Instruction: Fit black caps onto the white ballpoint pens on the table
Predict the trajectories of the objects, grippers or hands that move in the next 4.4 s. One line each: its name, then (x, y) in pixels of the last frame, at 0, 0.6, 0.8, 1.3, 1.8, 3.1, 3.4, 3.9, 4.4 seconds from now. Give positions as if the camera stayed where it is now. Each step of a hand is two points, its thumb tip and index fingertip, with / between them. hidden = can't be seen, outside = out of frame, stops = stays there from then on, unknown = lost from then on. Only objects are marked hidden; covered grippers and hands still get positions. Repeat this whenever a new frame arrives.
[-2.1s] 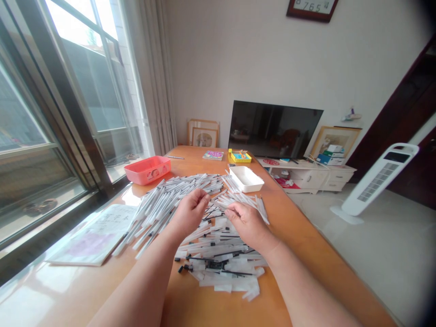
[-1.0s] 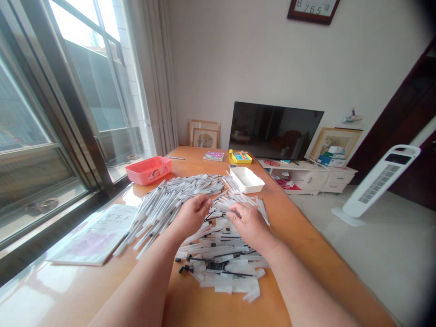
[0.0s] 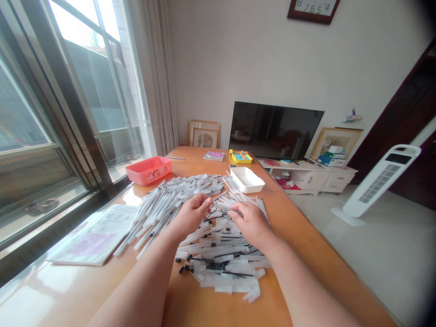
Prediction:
white ballpoint pen: (220, 206) (220, 207) (219, 207) (224, 206) (238, 197) hidden hidden hidden hidden
left hand: (213, 199)/(210, 209) (215, 201)/(209, 212) (209, 199)/(204, 215) (218, 206)/(215, 210) (202, 200)/(201, 202) (213, 206)/(207, 209) (196, 205)/(196, 209) (192, 208)/(192, 210) (226, 209)/(224, 213)
right hand: (231, 213)/(230, 214) (231, 214)/(231, 215) (231, 214)/(231, 215) (233, 212)/(233, 209) (247, 197)/(250, 199) (239, 212)/(242, 216) (240, 209)/(243, 215) (240, 208)/(243, 214) (240, 199)/(235, 204)

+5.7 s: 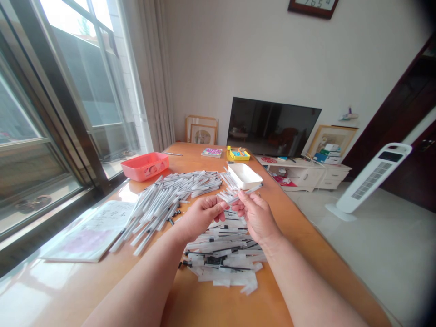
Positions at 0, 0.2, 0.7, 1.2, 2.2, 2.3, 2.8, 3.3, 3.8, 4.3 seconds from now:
white ballpoint pen: (234, 201) (234, 201) (234, 199) (249, 191) (218, 201) stops
left hand: (228, 203)/(225, 216) (227, 203)/(225, 216) (224, 203)/(224, 214) (223, 205)/(223, 209) (212, 192)/(213, 191) (209, 192)/(211, 192) (211, 193)/(211, 195) (207, 196)/(201, 204) (207, 194)/(200, 206) (210, 195)/(204, 206)
right hand: (242, 191)/(237, 197) (240, 192)/(236, 197) (247, 188)/(244, 193) (246, 190)/(242, 195) (225, 209)/(225, 219) (225, 209)/(226, 220) (226, 209)/(226, 218) (225, 214)/(226, 223) (226, 211)/(225, 213) (227, 210)/(227, 211)

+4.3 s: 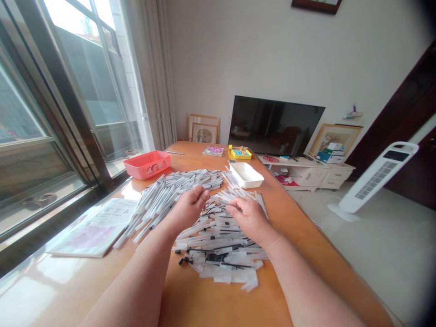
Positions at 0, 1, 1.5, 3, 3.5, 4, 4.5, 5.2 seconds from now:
white ballpoint pen: (218, 202) (219, 202) (218, 201) (221, 202) (228, 202) (253, 200) hidden hidden
left hand: (211, 193)/(206, 204) (209, 192)/(205, 203) (208, 190)/(205, 203) (209, 197)/(205, 204) (215, 201)/(214, 204) (200, 198)/(201, 199) (182, 196)/(184, 193) (194, 202)/(195, 205)
right hand: (229, 208)/(228, 210) (229, 209)/(230, 210) (229, 208)/(230, 210) (235, 209)/(235, 209) (238, 203)/(239, 203) (262, 185)/(267, 188) (245, 203)/(247, 203) (241, 204)/(241, 208)

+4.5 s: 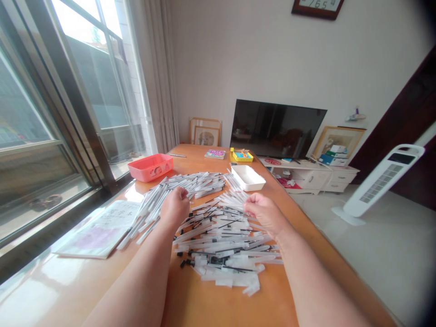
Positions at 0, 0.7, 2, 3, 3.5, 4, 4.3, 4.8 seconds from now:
left hand: (184, 199)/(187, 196) (196, 204)/(197, 208) (175, 210)/(175, 206) (171, 212)/(171, 214) (169, 214)/(168, 216) (159, 216)/(158, 220) (195, 203)/(191, 208) (231, 205)/(226, 211)
right hand: (246, 206)/(248, 206) (242, 207)/(243, 211) (239, 206)/(240, 212) (239, 206)/(239, 211) (239, 206)/(240, 211) (238, 206)/(240, 212) (237, 200)/(235, 206) (249, 190)/(244, 199)

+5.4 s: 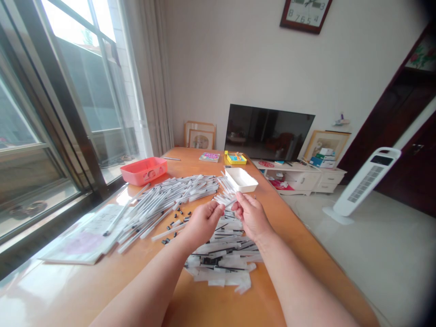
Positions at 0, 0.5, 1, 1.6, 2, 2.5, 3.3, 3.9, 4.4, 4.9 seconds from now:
white ballpoint pen: (228, 203) (228, 203) (213, 195) (203, 195) (204, 194) (208, 201) (208, 201) (209, 202) (207, 202) (195, 195)
left hand: (226, 207)/(223, 218) (226, 203)/(223, 216) (213, 198)/(217, 200) (204, 193)/(205, 195) (207, 193)/(207, 196) (211, 195)/(207, 202) (212, 196)/(209, 202) (212, 196)/(209, 203) (211, 196)/(205, 203) (201, 192)/(197, 199)
right hand: (239, 192)/(236, 202) (239, 192)/(237, 202) (233, 199)/(232, 209) (215, 215)/(217, 229) (218, 210)/(221, 220) (222, 207)/(224, 208) (223, 205)/(225, 211) (220, 210)/(225, 213) (220, 213)/(225, 215) (228, 215)/(231, 217)

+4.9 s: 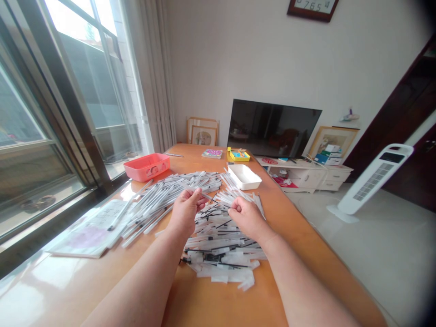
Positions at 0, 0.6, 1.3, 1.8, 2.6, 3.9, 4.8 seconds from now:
white ballpoint pen: (198, 192) (193, 188) (176, 183) hidden hidden hidden hidden
left hand: (204, 188)/(200, 195) (202, 186)/(199, 193) (188, 184)/(186, 192) unknown
right hand: (231, 211)/(234, 214) (227, 212)/(226, 212) (222, 221)/(218, 221) (226, 212)/(221, 207) (227, 214)/(221, 212) (228, 209)/(223, 210) (245, 187)/(243, 196)

